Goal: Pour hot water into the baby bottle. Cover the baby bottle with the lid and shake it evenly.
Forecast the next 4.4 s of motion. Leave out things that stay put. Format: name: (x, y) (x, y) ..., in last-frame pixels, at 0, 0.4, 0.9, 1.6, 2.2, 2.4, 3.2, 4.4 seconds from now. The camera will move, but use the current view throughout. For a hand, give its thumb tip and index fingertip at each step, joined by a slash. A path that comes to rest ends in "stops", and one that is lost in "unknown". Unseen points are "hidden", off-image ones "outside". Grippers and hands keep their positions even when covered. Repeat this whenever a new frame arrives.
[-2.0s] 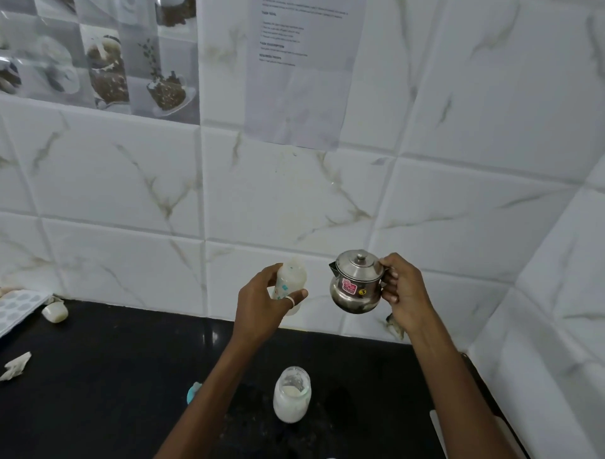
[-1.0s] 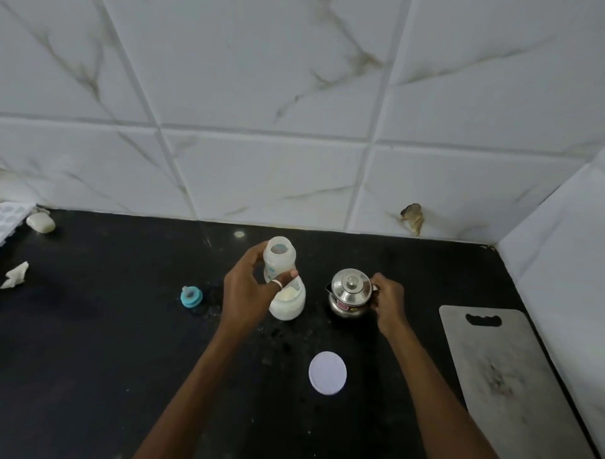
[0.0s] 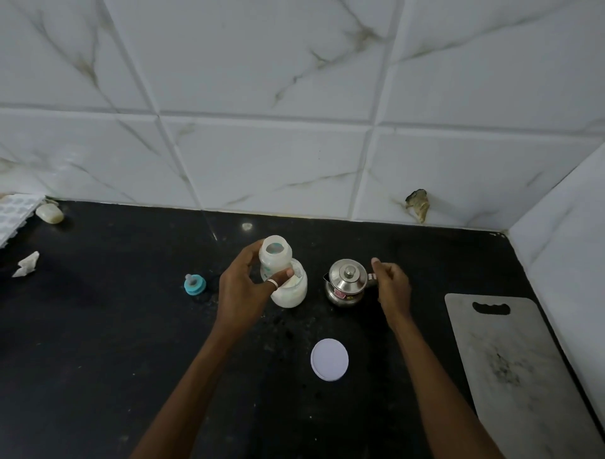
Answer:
clear plastic baby bottle: (275, 260) (256, 261) (146, 257) (109, 277) (124, 278) (125, 274) (161, 96) (121, 98)
blue bottle lid with nipple: (195, 284) (195, 284) (195, 284) (195, 284) (192, 284) (192, 270) (137, 4) (111, 43)
left hand: (291, 274)/(271, 242) (275, 277)/(254, 245) (165, 271)/(140, 239) (125, 287)/(111, 263) (138, 288)/(125, 264) (142, 285)/(126, 260) (174, 97)/(156, 48) (146, 96)/(100, 48)
right hand: (374, 260)/(372, 273) (345, 250)/(365, 240) (225, 273)/(257, 232) (181, 294)/(194, 262) (187, 292)/(192, 267) (188, 280)/(191, 256) (156, 23)/outside outside/(133, 23)

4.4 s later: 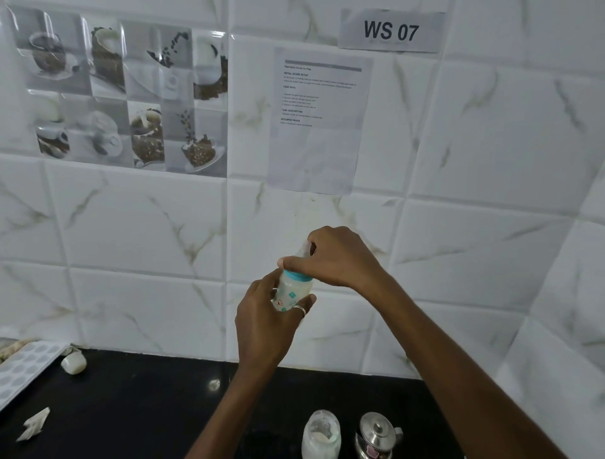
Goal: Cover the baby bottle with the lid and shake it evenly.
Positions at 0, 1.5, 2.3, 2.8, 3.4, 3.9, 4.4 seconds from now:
clear plastic baby bottle: (292, 294) (303, 298) (291, 281) (303, 304) (298, 297) stops
blue bottle lid with nipple: (299, 273) (303, 260) (301, 254) (301, 257) (300, 257) (299, 253) (297, 252)
left hand: (312, 296)/(282, 270) (317, 287)/(302, 268) (312, 285)/(283, 257) (312, 290)/(316, 279) (314, 284)/(304, 266) (316, 279)/(312, 264) (310, 278)/(306, 262)
right hand: (281, 257)/(308, 265) (299, 250)/(306, 235) (294, 258)/(303, 244) (310, 251)/(298, 240) (295, 259)/(297, 243) (307, 243)/(303, 232) (297, 248)/(290, 239)

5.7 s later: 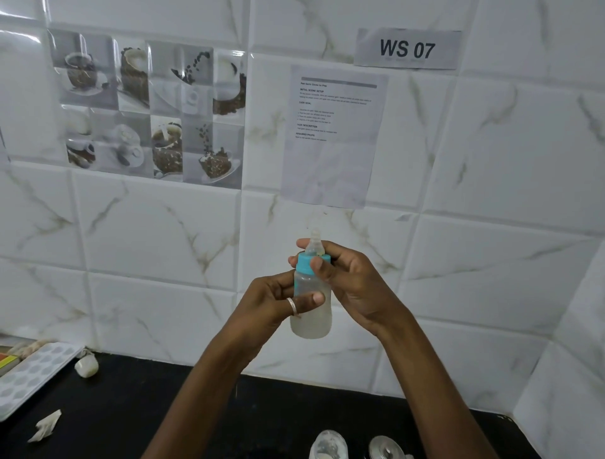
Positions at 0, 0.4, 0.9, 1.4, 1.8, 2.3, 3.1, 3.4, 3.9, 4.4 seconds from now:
clear plastic baby bottle: (311, 306) (308, 300) (302, 298) (295, 304) (300, 307) (308, 314) (317, 272) (338, 250) (325, 266) (352, 246)
blue bottle lid with nipple: (312, 261) (308, 261) (307, 261) (301, 263) (310, 272) (322, 278) (343, 242) (369, 230) (348, 240) (386, 240)
left hand: (319, 295)/(321, 278) (318, 290)/(306, 264) (326, 288)/(305, 263) (309, 292)/(299, 270) (313, 297)/(308, 277) (303, 285)/(311, 278) (264, 265)/(276, 266) (258, 260)/(271, 264) (250, 236)/(266, 245) (259, 233)/(272, 245)
right hand: (312, 258)/(301, 244) (300, 257)/(298, 248) (316, 249)/(310, 239) (283, 326)/(316, 250) (286, 319)/(318, 253) (297, 309)/(322, 273) (321, 266)/(330, 246) (338, 240)/(343, 232) (328, 256)/(335, 244) (354, 239)/(353, 239)

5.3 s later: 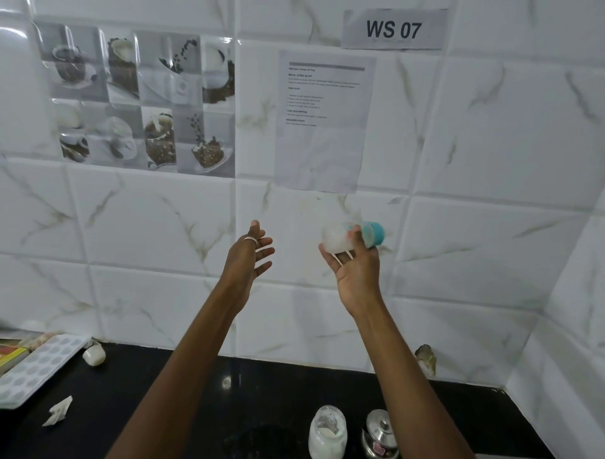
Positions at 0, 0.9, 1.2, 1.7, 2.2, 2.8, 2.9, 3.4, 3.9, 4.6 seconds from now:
clear plastic baby bottle: (343, 238) (334, 250) (331, 244) (310, 263) (348, 239) (356, 235) (345, 242) (350, 241) (346, 241) (331, 253)
blue bottle lid with nipple: (373, 234) (361, 230) (358, 224) (328, 233) (380, 224) (387, 221) (375, 221) (377, 217) (375, 219) (354, 225)
left hand: (254, 222)/(267, 234) (253, 228)/(268, 238) (256, 228)/(270, 238) (252, 228)/(266, 238) (249, 233)/(259, 237) (249, 229)/(259, 233) (247, 232)/(258, 232) (248, 228)/(256, 231) stops
right hand: (343, 229)/(342, 230) (332, 242)/(340, 231) (335, 236)/(339, 226) (310, 250)/(320, 239) (351, 232)/(351, 225) (359, 225)/(360, 222) (347, 233)/(352, 227) (351, 229)/(353, 223) (348, 230)/(350, 225) (328, 241)/(336, 231)

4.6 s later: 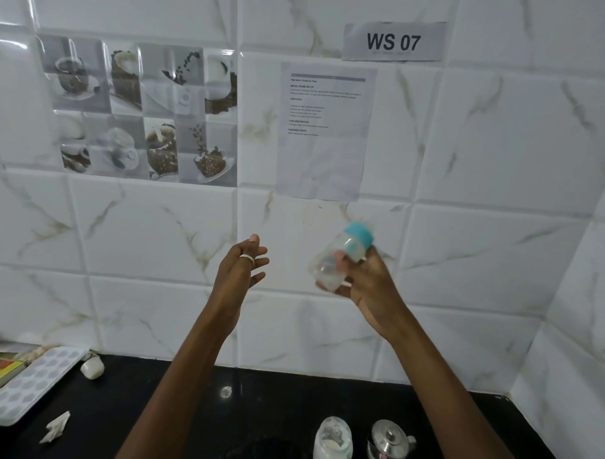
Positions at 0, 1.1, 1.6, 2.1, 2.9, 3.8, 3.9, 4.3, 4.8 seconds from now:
clear plastic baby bottle: (337, 263) (344, 265) (339, 257) (347, 251) (339, 244) (355, 234) (323, 255) (317, 266) (332, 249)
blue bottle lid with nipple: (359, 235) (365, 236) (365, 233) (374, 231) (369, 219) (388, 216) (346, 223) (338, 235) (362, 223)
right hand: (334, 251)/(341, 240) (346, 253)/(347, 240) (342, 246)/(344, 240) (352, 239)/(351, 232) (340, 232)/(343, 227) (355, 223)/(353, 217) (320, 245)/(328, 232) (316, 260)/(322, 239) (334, 239)/(338, 229)

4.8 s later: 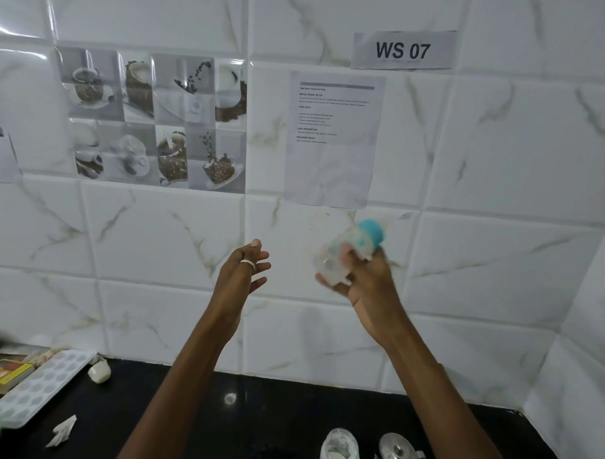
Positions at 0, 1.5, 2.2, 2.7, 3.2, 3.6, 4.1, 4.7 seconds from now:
clear plastic baby bottle: (340, 257) (344, 248) (346, 240) (321, 255) (343, 246) (323, 259) (354, 229) (335, 238)
blue bottle lid with nipple: (371, 232) (370, 226) (375, 219) (339, 222) (372, 226) (339, 227) (386, 216) (361, 215)
right hand: (342, 247)/(346, 237) (345, 233)/(347, 231) (345, 228)/(348, 226) (322, 239)/(323, 234) (347, 233)/(345, 230) (324, 242)/(325, 238) (359, 216)/(354, 215) (339, 220)/(338, 219)

